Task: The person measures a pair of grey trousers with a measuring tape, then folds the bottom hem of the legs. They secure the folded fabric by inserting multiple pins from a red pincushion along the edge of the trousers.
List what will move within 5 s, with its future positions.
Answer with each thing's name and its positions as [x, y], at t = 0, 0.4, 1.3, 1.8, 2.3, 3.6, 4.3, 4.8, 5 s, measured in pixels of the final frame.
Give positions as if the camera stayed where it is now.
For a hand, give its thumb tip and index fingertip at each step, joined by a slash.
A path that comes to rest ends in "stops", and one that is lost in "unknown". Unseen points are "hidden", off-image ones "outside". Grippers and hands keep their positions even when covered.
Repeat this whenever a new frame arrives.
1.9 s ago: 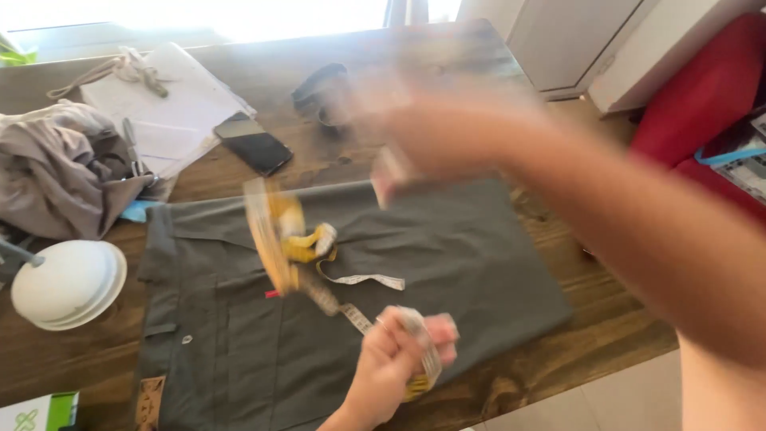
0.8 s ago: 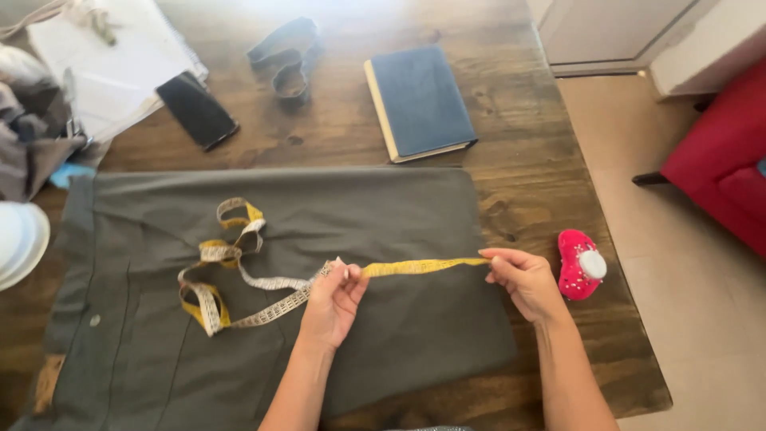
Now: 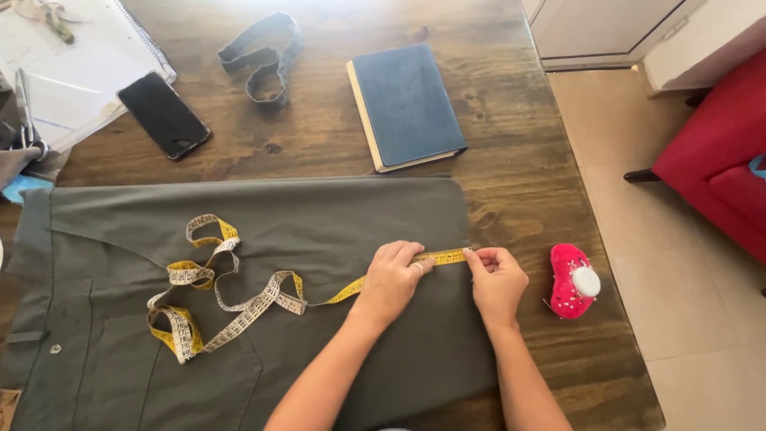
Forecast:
yellow and white measuring tape: [245, 293] [248, 286] [238, 296] [235, 308] [255, 310] [204, 373] [190, 349] [257, 243] [257, 243]
grey trousers: [251, 305] [251, 305] [251, 305] [251, 305] [251, 305] [251, 305] [251, 305] [281, 292] [279, 290]
left hand: [428, 268]/[433, 259] [425, 263]/[427, 260] [421, 270]/[426, 262] [415, 284]/[428, 260] [420, 293]/[429, 262] [408, 264]/[431, 262] [305, 182]/[320, 165] [421, 264]/[444, 251] [421, 260]/[434, 249]
right hand: [468, 251]/[476, 254] [462, 271]/[467, 251] [468, 274]/[466, 252] [467, 273]/[465, 253] [507, 379]/[507, 381] [459, 336]/[468, 316] [432, 275]/[450, 276] [442, 277]/[448, 285] [442, 279]/[445, 286]

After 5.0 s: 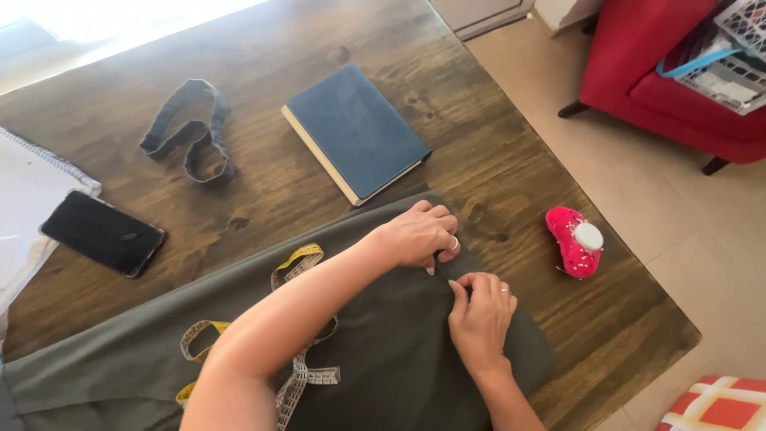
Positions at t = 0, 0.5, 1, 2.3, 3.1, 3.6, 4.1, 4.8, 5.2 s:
grey trousers: [299, 357] [288, 359] [292, 348] [304, 356] [314, 353] [289, 380] [308, 360] [328, 374] [317, 380]
left hand: [428, 272]/[437, 258] [426, 273]/[431, 259] [429, 266]/[411, 231] [435, 247]/[406, 206] outside [228, 393]/[170, 383] [466, 256]/[452, 234] [432, 217]/[416, 221] [415, 217]/[405, 223]
right hand: [457, 284]/[463, 290] [453, 302]/[462, 301] [486, 361]/[493, 359] [513, 369]/[518, 376] [427, 309]/[449, 253] [465, 285]/[474, 266] [498, 353]/[501, 347] [515, 372]/[510, 380] [511, 378]/[502, 382]

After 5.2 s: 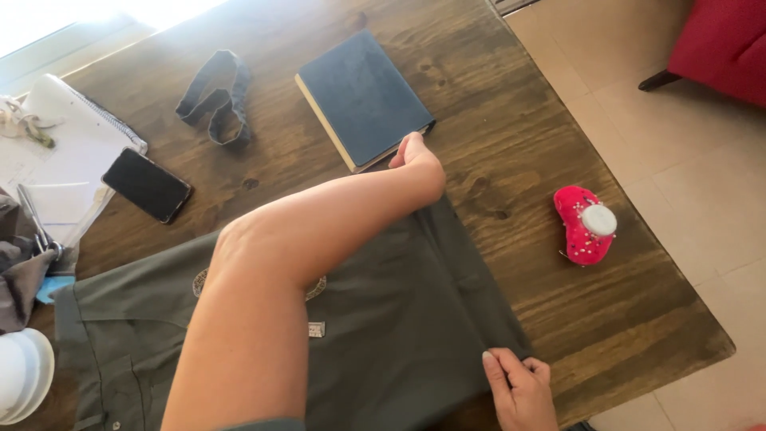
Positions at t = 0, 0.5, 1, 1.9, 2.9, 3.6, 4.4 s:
grey trousers: [311, 333] [308, 332] [303, 335] [306, 335] [288, 328] [280, 325] [278, 327]
left hand: [412, 188]/[402, 194] [402, 196]/[396, 201] [405, 212]/[402, 203] [443, 220]/[425, 166] [424, 244]/[433, 236] [399, 258]/[416, 253] [414, 284]/[433, 262]
right hand: [491, 359]/[484, 363] [491, 358]/[484, 356] [488, 360]/[487, 360] [490, 360]/[488, 352] [455, 283]/[446, 275] [460, 265]/[451, 260] [447, 283]/[450, 279]

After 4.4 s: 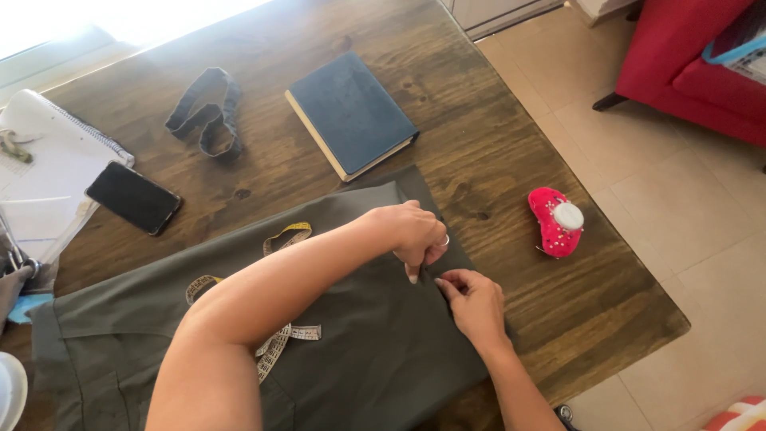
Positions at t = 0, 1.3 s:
left hand: [410, 284]/[426, 262] [421, 270]/[421, 241]
right hand: [439, 282]/[442, 279] [454, 331]/[470, 343]

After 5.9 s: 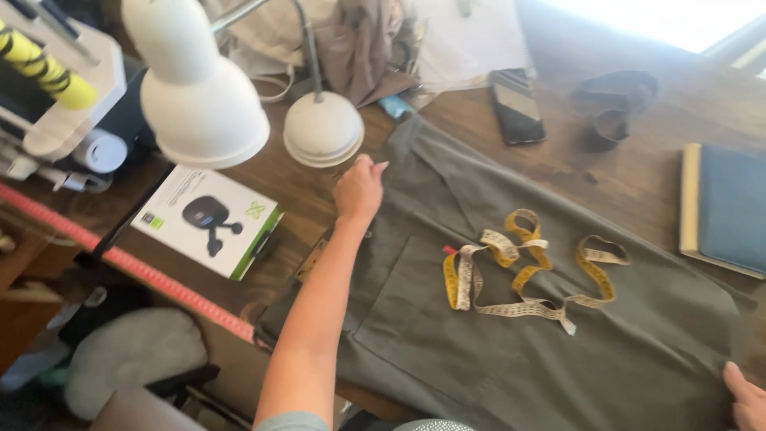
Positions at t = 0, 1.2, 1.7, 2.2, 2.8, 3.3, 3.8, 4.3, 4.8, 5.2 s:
grey trousers: [503, 299] [510, 281] [516, 270] [579, 272] [557, 275] [558, 273] [597, 304] [589, 303] [585, 301] [594, 304]
left hand: [383, 164]/[370, 172] [359, 155]/[349, 168] [374, 130]/[358, 136] [477, 130]/[470, 113] [676, 269]/[669, 264] [696, 312]/[711, 283] [690, 337]/[711, 342] [700, 359]/[692, 346] [721, 366]/[706, 349] [729, 373]/[711, 359]
right hand: [729, 358]/[717, 373] [704, 335]/[711, 348] [706, 302]/[715, 291] [734, 305]/[738, 306] [701, 286]/[696, 287] [708, 285]/[721, 289] [713, 410]/[717, 412] [713, 427]/[711, 424] [696, 429]/[688, 422] [702, 404]/[699, 411]

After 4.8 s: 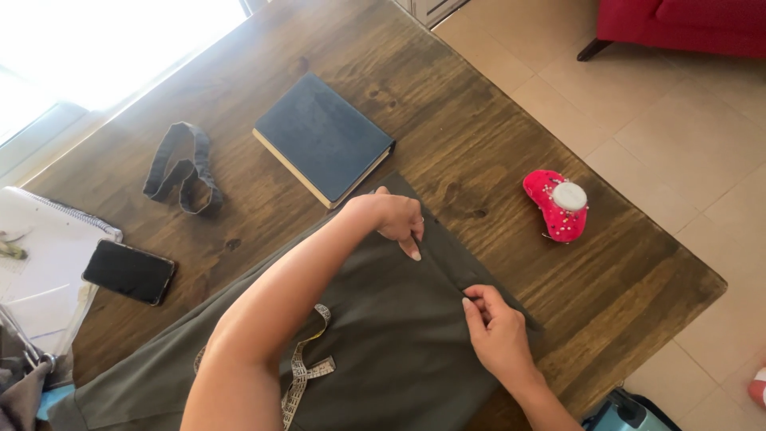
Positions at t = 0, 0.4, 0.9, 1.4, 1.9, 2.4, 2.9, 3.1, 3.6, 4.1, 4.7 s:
grey trousers: [305, 353] [306, 352] [314, 348] [315, 345] [311, 362] [317, 364] [316, 362] [314, 360] [314, 357] [311, 355] [303, 355]
red pincushion: [557, 205] [557, 205] [557, 205] [557, 205] [550, 195] [525, 211] [532, 209] stops
sewing pin: hidden hidden hidden hidden hidden [542, 218] [435, 262] [433, 267] [430, 259] [424, 256] [424, 256]
left hand: [418, 261]/[415, 243] [425, 261]/[418, 253] [416, 261]/[420, 253] [423, 255]/[420, 249] [425, 251]/[419, 254] [426, 260]/[423, 256] [428, 249]/[428, 248] [429, 245]/[427, 243] [422, 248]/[423, 247] [422, 244]/[429, 249] [413, 225]/[395, 213]
right hand: [467, 304]/[465, 297] [446, 290]/[454, 292] [448, 284]/[455, 288] [560, 229]/[580, 221] [553, 226]/[568, 212] [542, 216]/[551, 219] [447, 263]/[448, 273] [446, 267]/[447, 278] [432, 267]/[441, 274] [432, 268]/[439, 273] [457, 311]/[473, 296]

